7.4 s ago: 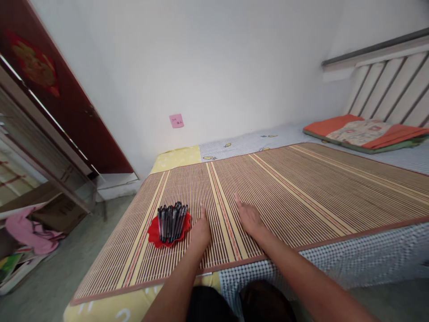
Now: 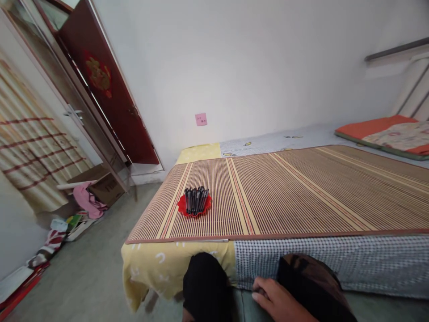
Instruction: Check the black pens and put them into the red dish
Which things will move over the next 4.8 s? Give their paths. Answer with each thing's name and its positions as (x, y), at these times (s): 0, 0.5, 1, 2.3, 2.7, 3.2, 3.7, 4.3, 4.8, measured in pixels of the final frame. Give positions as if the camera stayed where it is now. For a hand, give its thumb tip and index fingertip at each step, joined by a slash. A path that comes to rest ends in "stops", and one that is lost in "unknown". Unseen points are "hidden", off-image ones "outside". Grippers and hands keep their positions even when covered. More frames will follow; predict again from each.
right hand: (256, 295)/(254, 297) (248, 301)/(243, 295) (260, 268)/(257, 268) (327, 227)/(339, 228) (328, 225)/(341, 230) (331, 225)/(339, 233) (333, 225)/(342, 232) (335, 230)/(343, 233) (337, 229)/(345, 235)

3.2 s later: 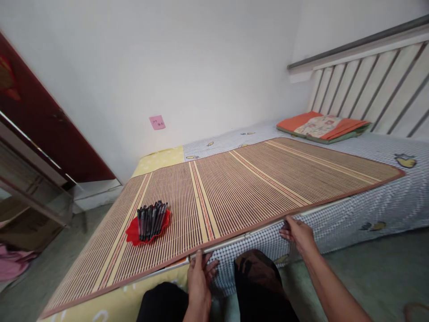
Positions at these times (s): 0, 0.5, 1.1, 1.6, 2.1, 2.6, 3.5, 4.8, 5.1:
left hand: (200, 249)/(203, 251) (201, 252)/(203, 250) (204, 249)/(204, 248) (204, 254)/(205, 253) (201, 266)/(202, 273) (184, 260)/(184, 263) (190, 262)/(186, 265) (161, 264)/(164, 274) (162, 266)/(163, 273)
right hand: (281, 215)/(287, 221) (282, 214)/(289, 219) (285, 218)/(290, 220) (286, 218)/(292, 221) (263, 240)/(269, 248) (205, 279)/(212, 287) (205, 286)/(210, 290) (214, 258)/(219, 265) (218, 250)/(221, 257)

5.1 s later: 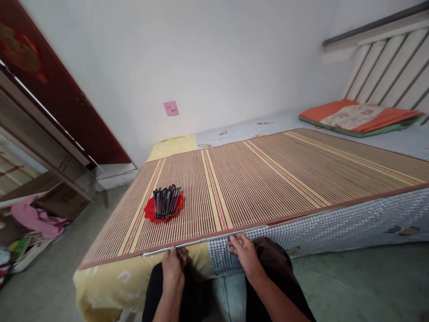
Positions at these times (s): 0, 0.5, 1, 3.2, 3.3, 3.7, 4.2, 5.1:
red scalloped dish: (164, 207) (164, 207) (164, 207) (144, 229) (147, 225) (158, 212) (157, 208) (157, 208)
bunch of black pens: (166, 201) (166, 201) (166, 201) (147, 218) (150, 215) (159, 201) (156, 188) (156, 188)
left hand: (175, 242)/(177, 247) (177, 244)/(179, 246) (174, 250)/(178, 251) (124, 242)/(127, 241) unknown
right hand: (229, 234)/(231, 240) (275, 229)/(275, 237) (274, 228)/(273, 235) (210, 198)/(211, 203) stops

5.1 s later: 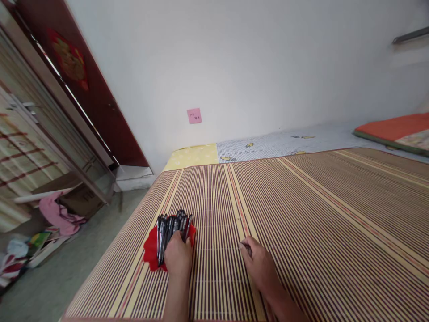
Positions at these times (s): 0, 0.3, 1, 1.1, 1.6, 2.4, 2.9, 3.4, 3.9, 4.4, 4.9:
black pen: (187, 229) (187, 226) (225, 231) (233, 237) (232, 235) (242, 238) (235, 244) stops
left hand: (186, 237)/(183, 236) (186, 236)/(184, 235) (225, 233)/(222, 231) (233, 238)/(230, 233) (235, 241)/(233, 243) (244, 246)/(242, 253) (238, 243)/(237, 244) (241, 248)/(241, 246) (236, 248)/(239, 252) (237, 248)/(235, 248) (236, 244)/(237, 255)
right hand: (242, 242)/(242, 251) (242, 243)/(243, 250) (241, 242)/(242, 250) (242, 243)/(242, 250) (234, 227)/(236, 233) (242, 224)/(244, 232) (242, 225)/(243, 232) (239, 230)/(242, 236) (237, 231)/(242, 240) (236, 232)/(240, 239) (236, 233)/(237, 236)

